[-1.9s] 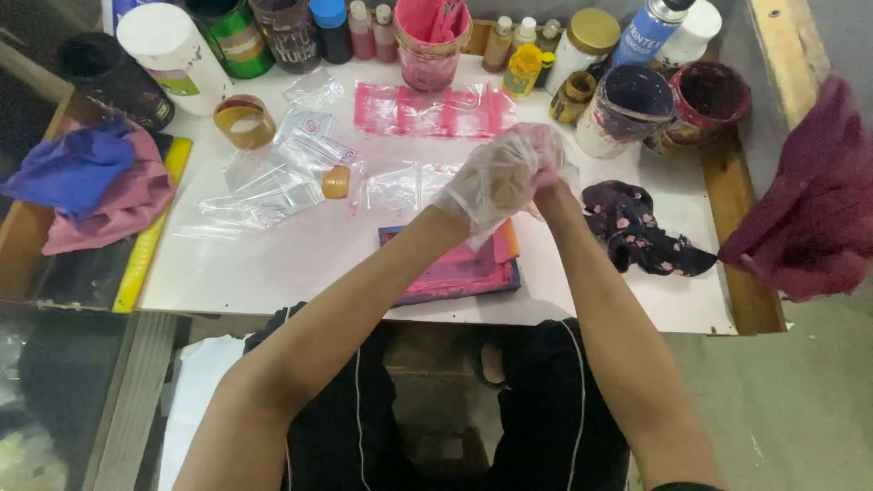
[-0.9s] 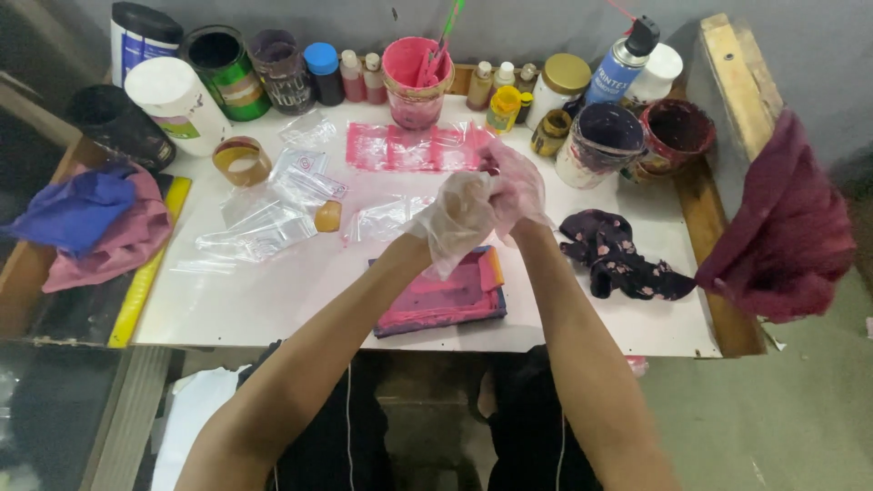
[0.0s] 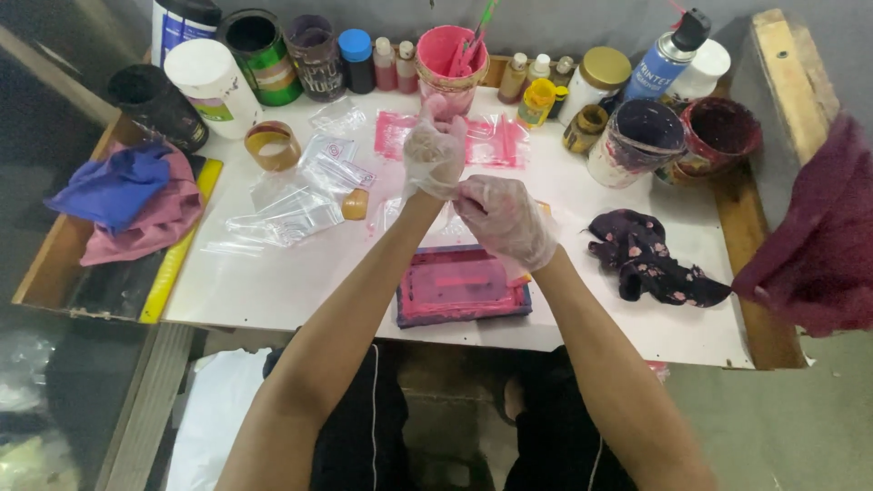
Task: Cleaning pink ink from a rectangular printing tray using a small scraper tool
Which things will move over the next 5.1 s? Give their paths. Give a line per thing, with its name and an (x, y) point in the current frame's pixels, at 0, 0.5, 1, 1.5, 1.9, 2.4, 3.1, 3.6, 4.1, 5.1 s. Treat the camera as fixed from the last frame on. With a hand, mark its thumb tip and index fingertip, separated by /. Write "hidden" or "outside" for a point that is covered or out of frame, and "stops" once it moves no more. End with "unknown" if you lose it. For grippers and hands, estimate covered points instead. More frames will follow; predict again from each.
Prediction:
blue-framed printing tray with pink ink: (462, 285) (462, 285) (462, 285) (462, 285) (462, 282) (466, 276) (485, 180) (494, 218) (495, 202) (591, 176)
small orange scraper: (516, 274) (516, 274) (516, 274) (516, 274) (516, 274) (519, 253) (492, 119) (520, 164) (524, 148) (641, 129)
left hand: (462, 118)/(444, 104) (446, 131)/(454, 147) (414, 179)/(407, 184) (432, 221)/(423, 219) (456, 246)/(457, 244) (451, 237)/(448, 238) (451, 183)/(445, 178) (475, 186)/(472, 198) (470, 174)/(463, 185) (554, 147)/(540, 149)
right hand: (451, 196)/(463, 208) (470, 231)/(469, 224) (537, 210)/(532, 213) (517, 240)/(521, 246) (512, 242)/(517, 250) (512, 232)/(527, 251) (562, 149)/(538, 166) (535, 155)/(539, 149) (538, 153)/(541, 151) (647, 133)/(657, 132)

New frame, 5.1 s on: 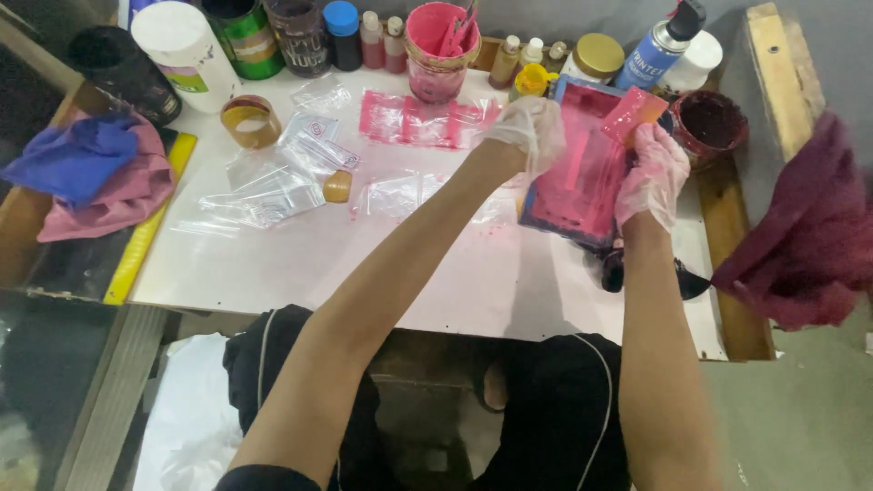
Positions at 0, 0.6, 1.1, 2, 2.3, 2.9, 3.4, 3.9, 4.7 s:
blue-framed printing tray with pink ink: (580, 164) (524, 192) (510, 191) (515, 193) (508, 198) stops
small orange scraper: (633, 116) (541, 153) (528, 156) (531, 158) (521, 162) (519, 169) stops
small clear plastic bag with printed logo: (340, 157) (340, 157) (340, 157) (340, 157) (340, 157) (340, 157) (340, 157) (340, 157) (363, 155)
left hand: (543, 133)/(529, 134) (484, 168)/(481, 176) (487, 166)/(482, 183) (496, 181)/(481, 184) (484, 189)/(474, 176) (489, 184)/(477, 175) (429, 162)/(429, 156) (420, 166)/(414, 168) (370, 162)/(368, 162)
right hand: (637, 121)/(647, 120) (534, 147)/(546, 144) (524, 152)/(527, 149) (530, 154)/(531, 151) (524, 159)/(525, 155) (522, 164)/(523, 162) stops

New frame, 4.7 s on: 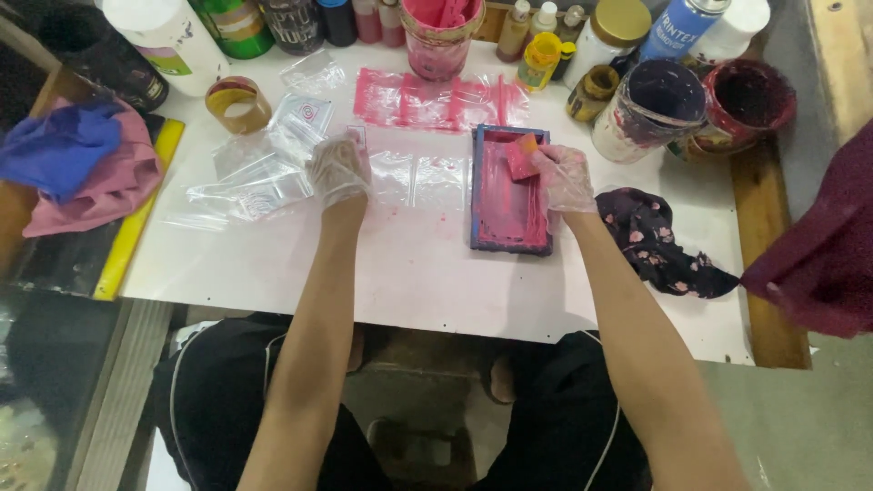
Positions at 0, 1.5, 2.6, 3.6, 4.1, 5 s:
blue-framed printing tray with pink ink: (511, 190) (561, 160) (515, 181) (509, 188) stops
small orange scraper: (521, 157) (593, 112) (528, 150) (521, 158) stops
left hand: (361, 148)/(360, 147) (527, 135)/(527, 146) (490, 165)/(487, 174) (486, 173)/(476, 180) (442, 143)/(446, 153) (489, 191)/(472, 166)
right hand: (524, 152)/(528, 149) (601, 107)/(606, 101) (532, 144)/(534, 138) (527, 154)/(527, 148) stops

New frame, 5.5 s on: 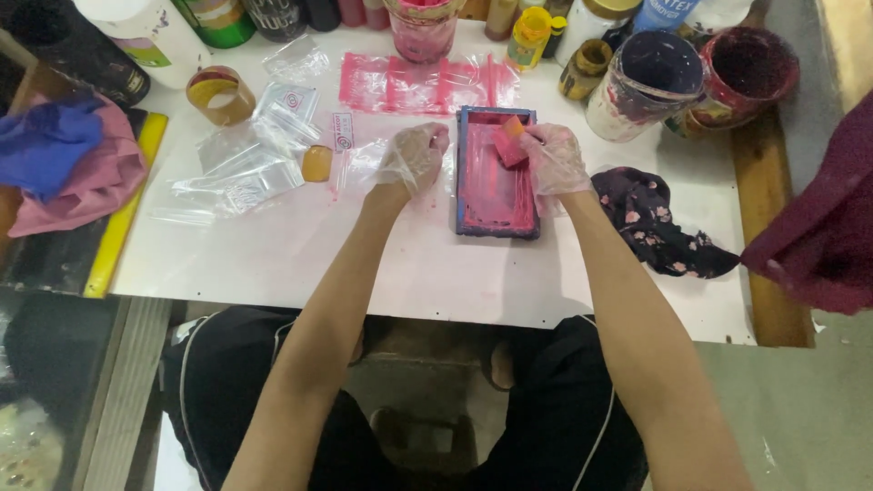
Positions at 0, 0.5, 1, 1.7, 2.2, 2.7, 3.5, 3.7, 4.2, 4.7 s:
small orange scraper: (510, 142) (507, 142) (507, 142) (484, 130) (485, 167) (496, 157) (481, 178) (487, 197) (491, 149) (482, 151)
left hand: (448, 142)/(455, 142) (468, 163)/(465, 143) (470, 167)/(460, 160) (469, 160)/(458, 152) (477, 155)/(462, 156) (468, 166)/(463, 165) (474, 161)/(471, 144) (470, 170)/(466, 160) (473, 165)/(466, 164) (470, 144)/(461, 143)
right hand: (516, 137)/(519, 129) (516, 136)/(518, 129) (514, 137)/(516, 131) (494, 129)/(498, 125) (505, 159)/(489, 170) (495, 158)/(497, 158) (502, 170)/(483, 183) (511, 186)/(499, 193) (499, 132)/(503, 136) (488, 158)/(488, 153)

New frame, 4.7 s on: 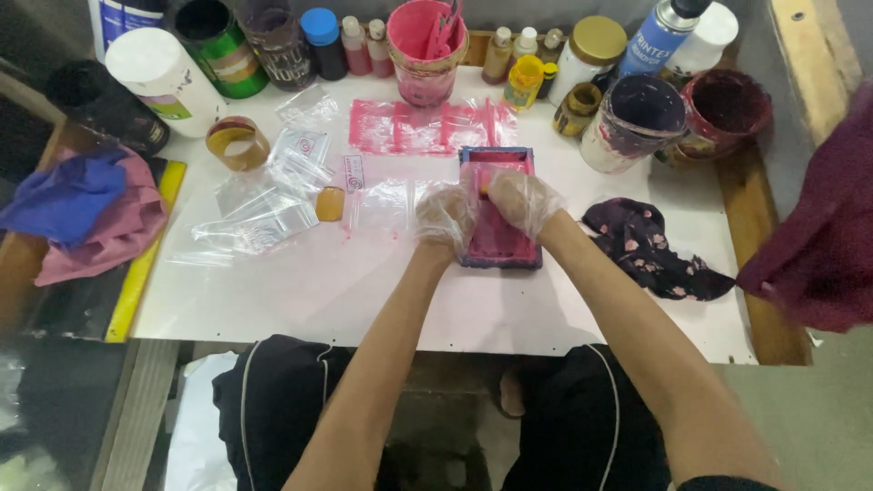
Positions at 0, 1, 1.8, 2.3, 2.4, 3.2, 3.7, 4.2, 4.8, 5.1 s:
small orange scraper: (484, 188) (492, 189) (491, 229) (489, 174) (483, 168) (494, 239) (495, 233) (490, 165) (487, 209) (486, 236)
left hand: (477, 186)/(467, 184) (478, 197)/(469, 204) (475, 197)/(471, 194) (473, 200)/(470, 179) (478, 199)/(474, 166) (478, 203)/(472, 203) (477, 205)/(470, 208) (484, 176)/(471, 181) (475, 205)/(471, 187) (471, 208)/(469, 203)
right hand: (490, 195)/(490, 190) (500, 187)/(505, 179) (505, 212)/(501, 221) (491, 170)/(497, 169) (490, 162)/(495, 164) (492, 238)/(487, 240) (499, 244)/(501, 233) (493, 168)/(501, 165) (497, 221)/(495, 212) (506, 227)/(493, 232)

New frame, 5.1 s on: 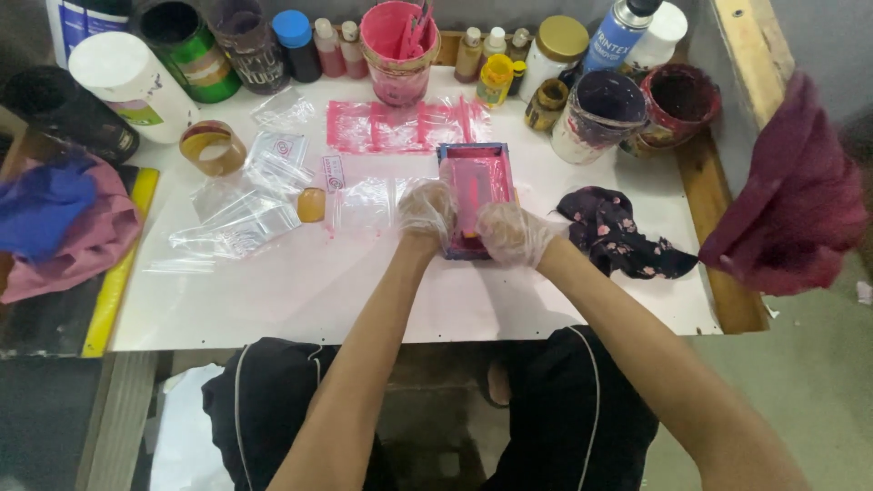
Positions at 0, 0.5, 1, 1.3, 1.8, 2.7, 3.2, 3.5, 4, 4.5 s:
blue-framed printing tray with pink ink: (476, 200) (479, 201) (482, 200) (479, 196) (481, 199) (482, 200) (482, 201) (480, 199) (483, 197) (522, 168)
small orange scraper: (469, 229) (472, 187) (470, 195) (477, 223) (483, 167) (477, 147) (477, 147) (477, 147) (476, 144) (515, 111)
left hand: (454, 202)/(452, 197) (458, 200)/(452, 196) (458, 203)/(455, 182) (459, 198)/(451, 185) (459, 198)/(451, 184) (464, 188)/(454, 200) (456, 196)/(447, 179) (431, 196)/(428, 163) (440, 192)/(428, 174) (436, 191)/(425, 175)
right hand: (489, 220)/(476, 225) (473, 182)/(478, 179) (480, 189)/(480, 188) (488, 223)/(478, 226) (477, 175)/(484, 171) (506, 132)/(503, 127) (512, 190)/(510, 185) (511, 184)/(514, 185) (505, 181)/(510, 181) (544, 174)/(551, 173)

